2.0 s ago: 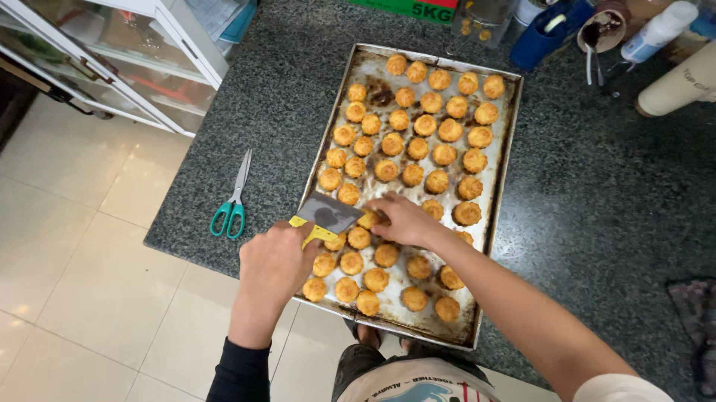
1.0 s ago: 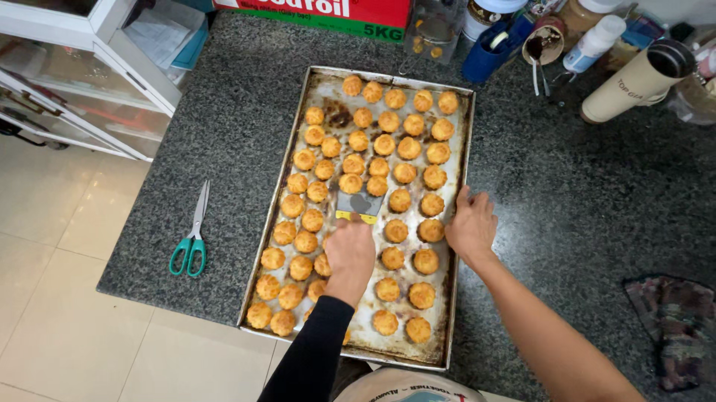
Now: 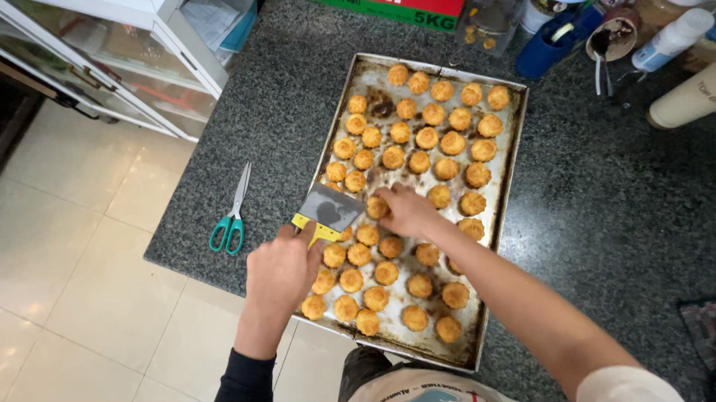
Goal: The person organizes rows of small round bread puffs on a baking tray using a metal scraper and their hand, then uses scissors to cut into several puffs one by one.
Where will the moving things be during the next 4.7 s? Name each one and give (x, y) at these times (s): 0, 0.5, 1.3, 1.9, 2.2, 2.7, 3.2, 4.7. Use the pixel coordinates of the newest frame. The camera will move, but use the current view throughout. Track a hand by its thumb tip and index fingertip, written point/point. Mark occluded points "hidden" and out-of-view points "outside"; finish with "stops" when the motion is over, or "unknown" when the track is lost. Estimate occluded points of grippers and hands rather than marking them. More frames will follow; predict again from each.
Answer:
metal scraper with yellow handle: (327, 214) (389, 189) (400, 181) (348, 186) (353, 167) (406, 161) (400, 147) (398, 131)
round golden bread puff: (418, 162) (418, 162) (418, 162) (404, 180) (396, 191) hidden hidden hidden
left hand: (319, 244)/(312, 222) (378, 213)/(376, 214) (391, 202)/(388, 191) (345, 215)/(338, 194) (347, 200)/(339, 177) (398, 182)/(395, 179) (399, 170)/(394, 163) (392, 155)/(385, 143)
right hand: (384, 222)/(375, 195) (470, 184)/(484, 162) (450, 158)/(460, 137) (390, 179)/(378, 154) (394, 184)/(396, 157) (496, 171)/(521, 144) (486, 153)/(497, 144) (452, 128)/(450, 119)

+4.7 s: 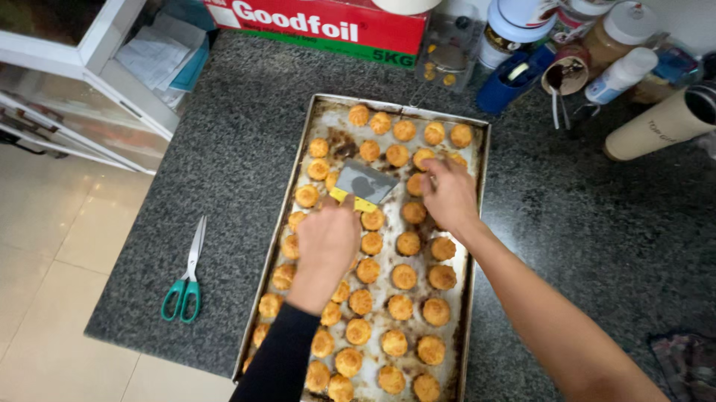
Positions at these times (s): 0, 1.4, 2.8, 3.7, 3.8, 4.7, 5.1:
metal scraper with yellow handle: (361, 188) (379, 166) (382, 145) (349, 157) (348, 168) (452, 281) (605, 328)
dark patterned cloth: (686, 366) (686, 366) (686, 366) (686, 366) (686, 366) (686, 366) (644, 336)
round golden bread puff: (369, 151) (374, 136) hidden hidden hidden hidden hidden
round golden bread puff: (397, 155) (398, 138) hidden (386, 190) (386, 190) hidden hidden
left hand: (356, 214)/(349, 200) (374, 194)/(369, 176) (376, 172)/(374, 171) (338, 186)/(334, 176) (330, 208)/(327, 184) (399, 309)/(423, 285) (553, 358)/(570, 329)
right hand: (420, 177)/(417, 167) (390, 141)/(392, 121) (405, 180)/(404, 168) (391, 161)/(390, 151) (388, 150)/(383, 145) (508, 276)/(502, 276) (715, 346)/(695, 340)

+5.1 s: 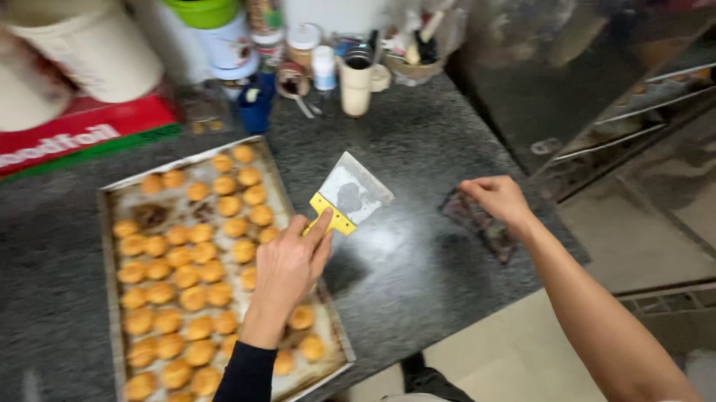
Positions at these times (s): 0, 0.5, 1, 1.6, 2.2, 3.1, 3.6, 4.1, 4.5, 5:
metal scraper with yellow handle: (347, 199) (478, 217) (447, 247) (335, 389) (336, 370) outside outside (329, 355) (326, 334) (325, 333)
round golden bread puff: (282, 362) (282, 362) (282, 362) (282, 362) (282, 362) (306, 348) (302, 356) (298, 363) stops
round golden bread puff: (312, 347) (312, 347) (312, 347) (312, 347) (312, 347) (312, 369) (313, 382) hidden hidden hidden
round golden bread puff: (301, 317) (301, 317) (301, 317) (301, 317) (301, 317) (301, 317) (301, 317) (301, 317) (301, 317) (332, 299)
left hand: (331, 236)/(330, 211) (466, 252)/(460, 229) (441, 284)/(431, 261) outside outside/(338, 391) outside outside (342, 383)/(336, 379) (343, 360)/(338, 361) (332, 358)/(325, 352)
right hand: (463, 189)/(461, 194) (522, 214)/(528, 198) (487, 216)/(489, 201) (368, 302)/(363, 273) (369, 314)/(362, 291) (324, 358)/(295, 339) (311, 385)/(279, 368) (362, 297)/(361, 264) (361, 304)/(357, 267) (331, 303)/(325, 276)

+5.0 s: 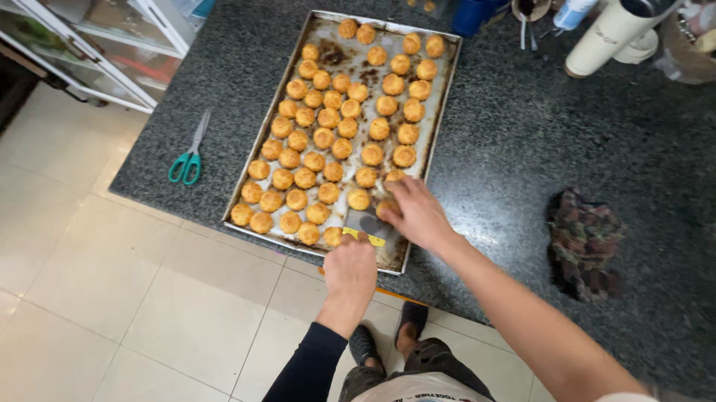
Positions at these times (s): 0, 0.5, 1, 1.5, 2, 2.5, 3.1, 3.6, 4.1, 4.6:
metal scraper with yellow handle: (367, 228) (298, 224) (350, 214) (374, 210) (374, 196) (352, 208) (324, 166) (379, 177) (380, 172) (340, 167)
round golden bread puff: (366, 176) (366, 176) (366, 176) (366, 176) (366, 176) (358, 167) (345, 184) hidden hidden hidden
left hand: (361, 251)/(358, 243) (297, 259)/(292, 246) (347, 242)/(339, 221) (371, 239)/(367, 228) (372, 221)/(366, 211) (336, 225)/(338, 220) (320, 198)/(313, 179) (373, 202)/(369, 198) (372, 190)/(370, 181) (328, 190)/(327, 184)
right hand: (386, 206)/(394, 182) (354, 214)/(349, 190) (400, 192)/(409, 168) (408, 204)/(429, 171) (411, 200)/(433, 160) (367, 186)/(355, 153) (369, 182)/(372, 164) (421, 176)/(435, 149) (401, 155)/(410, 121) (378, 162)/(362, 142)

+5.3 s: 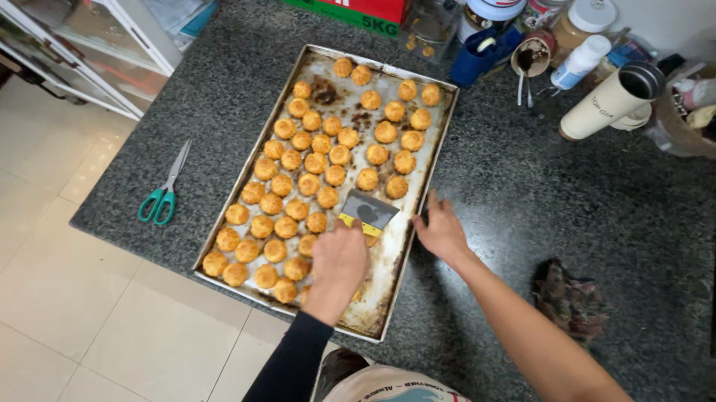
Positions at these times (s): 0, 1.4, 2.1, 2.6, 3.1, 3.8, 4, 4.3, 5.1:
metal scraper with yellow handle: (366, 213) (334, 200) (367, 186) (386, 180) (389, 174) (385, 186) (381, 190) (330, 163) (392, 164)
round golden bread puff: (377, 154) (377, 154) (377, 154) (377, 154) (377, 154) (384, 164) (384, 168) (370, 173) hidden
round golden bread puff: (404, 162) (404, 162) (404, 162) (404, 162) (404, 162) (403, 177) (401, 195) hidden hidden
left hand: (356, 236)/(355, 228) (321, 228)/(321, 220) (361, 209)/(354, 193) (383, 203)/(377, 197) (387, 199)/(380, 191) (373, 202)/(373, 195) (367, 203)/(365, 207) (322, 189)/(316, 172) (383, 188)/(381, 179)
right hand: (416, 217)/(436, 189) (373, 189)/(365, 164) (422, 199)/(447, 172) (420, 202)/(434, 175) (420, 202)/(434, 176) (389, 179)/(397, 145) (382, 175)/(384, 145) (372, 179)/(370, 155) (431, 179)/(444, 157)

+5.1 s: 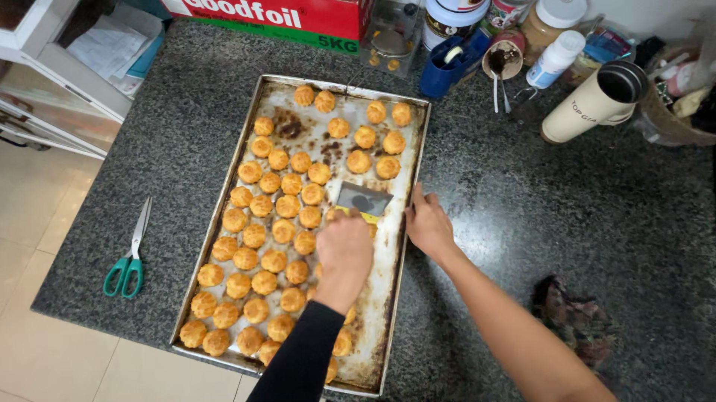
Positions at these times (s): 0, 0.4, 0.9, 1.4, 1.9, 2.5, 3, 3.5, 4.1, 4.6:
metal scraper with yellow handle: (361, 204) (367, 190) (362, 199) (289, 188) (342, 179) (368, 155) (336, 166) (299, 150) (373, 140) (367, 155)
round golden bread puff: (358, 162) (358, 162) (358, 162) (345, 173) hidden hidden hidden hidden hidden hidden
round golden bread puff: (387, 168) (387, 168) (383, 171) (372, 188) (363, 203) (363, 203) (363, 203) (363, 203) hidden hidden
round golden bread puff: (365, 137) (365, 137) (365, 137) (365, 137) (365, 137) (365, 137) (361, 132) (341, 168) hidden hidden
left hand: (355, 232)/(352, 221) (368, 214)/(360, 212) (354, 214)/(351, 217) (287, 216)/(277, 204) (337, 205)/(330, 197) (367, 181)/(360, 170) (326, 186)/(324, 187) (296, 179)/(286, 161) (370, 168)/(365, 159) (363, 186)/(359, 183)
right hand: (408, 210)/(419, 183) (406, 210)/(416, 184) (379, 181)/(386, 149) (355, 180)/(345, 157) (392, 190)/(408, 161) (400, 197)/(417, 164) (367, 156)/(364, 115) (344, 181)/(337, 158) (402, 181)/(418, 149) (407, 183)/(423, 151)

